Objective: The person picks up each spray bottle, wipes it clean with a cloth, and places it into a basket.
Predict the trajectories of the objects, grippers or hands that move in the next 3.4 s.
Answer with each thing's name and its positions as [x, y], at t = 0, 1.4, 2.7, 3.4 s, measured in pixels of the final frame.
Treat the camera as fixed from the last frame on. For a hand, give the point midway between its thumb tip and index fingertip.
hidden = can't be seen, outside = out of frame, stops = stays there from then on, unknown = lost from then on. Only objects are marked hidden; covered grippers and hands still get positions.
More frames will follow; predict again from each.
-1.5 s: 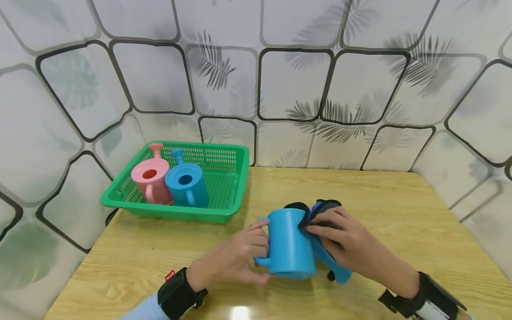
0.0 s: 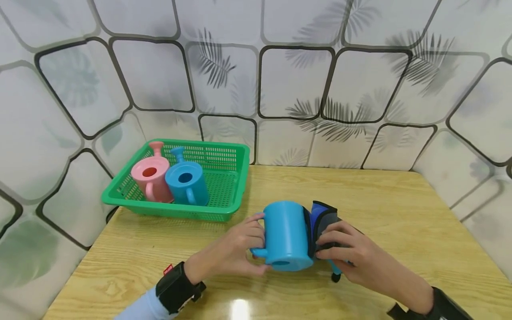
blue plastic watering can: [287, 236] [293, 248] [282, 239] [242, 169]
black and blue cloth: [324, 228] [327, 229] [329, 233] [338, 236]
left hand: [263, 261] [267, 272] [258, 265] [236, 200]
right hand: [322, 258] [324, 233] [331, 258] [353, 221]

